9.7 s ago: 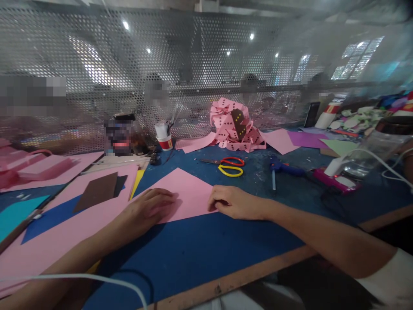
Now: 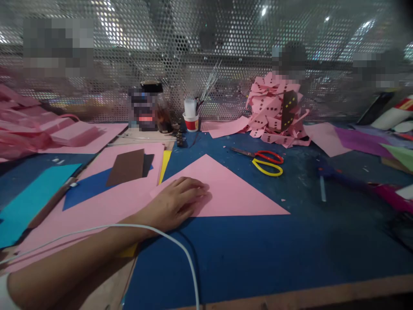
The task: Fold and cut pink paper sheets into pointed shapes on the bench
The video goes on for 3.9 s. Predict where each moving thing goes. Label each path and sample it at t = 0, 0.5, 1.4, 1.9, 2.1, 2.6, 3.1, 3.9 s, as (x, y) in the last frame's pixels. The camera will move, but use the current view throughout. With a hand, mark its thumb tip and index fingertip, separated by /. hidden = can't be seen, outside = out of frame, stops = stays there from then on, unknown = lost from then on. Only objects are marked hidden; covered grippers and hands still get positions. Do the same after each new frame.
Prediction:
folded pink paper sheet: (215, 189) (215, 189) (215, 189) (215, 189) (215, 189) (213, 185) (212, 179) (215, 180)
left hand: (198, 201)/(213, 194) (201, 203)/(215, 195) (202, 211)/(215, 202) (204, 217)/(220, 211) (205, 216)/(220, 210) (219, 208)/(219, 206) (228, 209)/(225, 202) (221, 210)/(226, 202)

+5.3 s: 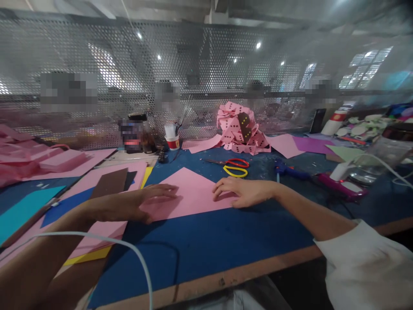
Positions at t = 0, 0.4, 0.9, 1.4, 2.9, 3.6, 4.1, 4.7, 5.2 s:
folded pink paper sheet: (188, 194) (188, 195) (189, 194) (187, 195) (175, 203) (165, 190) (179, 200) (199, 215) (207, 212)
left hand: (152, 219)/(175, 193) (171, 193)/(172, 180) (172, 195)/(175, 183) (172, 195)/(175, 183) (166, 192)/(174, 176) (156, 173)/(154, 175) (154, 189)/(165, 192) (179, 195)/(176, 174) (180, 209)/(189, 207)
right hand: (234, 204)/(215, 203) (219, 198)/(217, 188) (213, 210)/(209, 190) (210, 213)/(208, 202) (221, 182)/(213, 178) (211, 188)/(206, 181) (212, 177)/(207, 174) (216, 185)/(210, 180) (217, 184)/(212, 182)

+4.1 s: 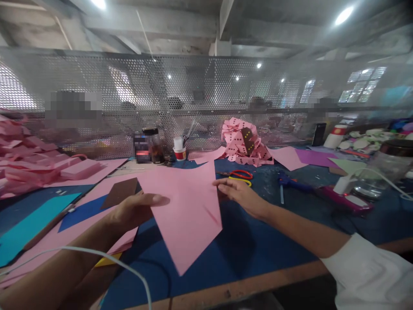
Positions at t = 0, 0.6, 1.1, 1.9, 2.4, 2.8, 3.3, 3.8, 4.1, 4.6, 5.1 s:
folded pink paper sheet: (187, 208) (204, 225) (213, 222) (212, 212) (210, 210) (209, 211) (210, 218) (211, 220) (211, 216) (210, 205) (212, 203)
left hand: (166, 197)/(175, 200) (186, 204)/(185, 183) (187, 218)/(196, 216) (187, 218)/(195, 217) (183, 216)/(191, 217) (186, 222)/(188, 220) (180, 226)/(186, 226) (177, 222)/(185, 224) (177, 227)/(185, 225) (185, 218)/(187, 216) (185, 215)/(179, 221)
right hand: (218, 187)/(213, 184) (221, 195)/(216, 191) (222, 194)/(218, 192) (255, 254)/(234, 218) (254, 219)/(245, 219) (250, 218)/(249, 219) (256, 220)/(249, 219) (258, 221)/(249, 220) (256, 222)/(248, 220) (247, 213)/(246, 211) (245, 210)/(247, 212)

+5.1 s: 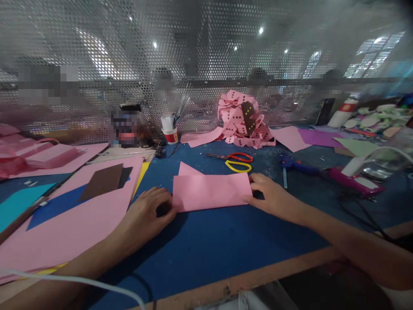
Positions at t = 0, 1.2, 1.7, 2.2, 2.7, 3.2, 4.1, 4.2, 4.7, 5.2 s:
left hand: (177, 205)/(170, 212) (183, 223)/(201, 210) (186, 226)/(200, 210) (187, 225)/(200, 209) (187, 225)/(204, 209) (190, 229)/(205, 210) (195, 236)/(206, 210) (196, 235)/(206, 209) (195, 235)/(205, 208) (193, 237)/(205, 209)

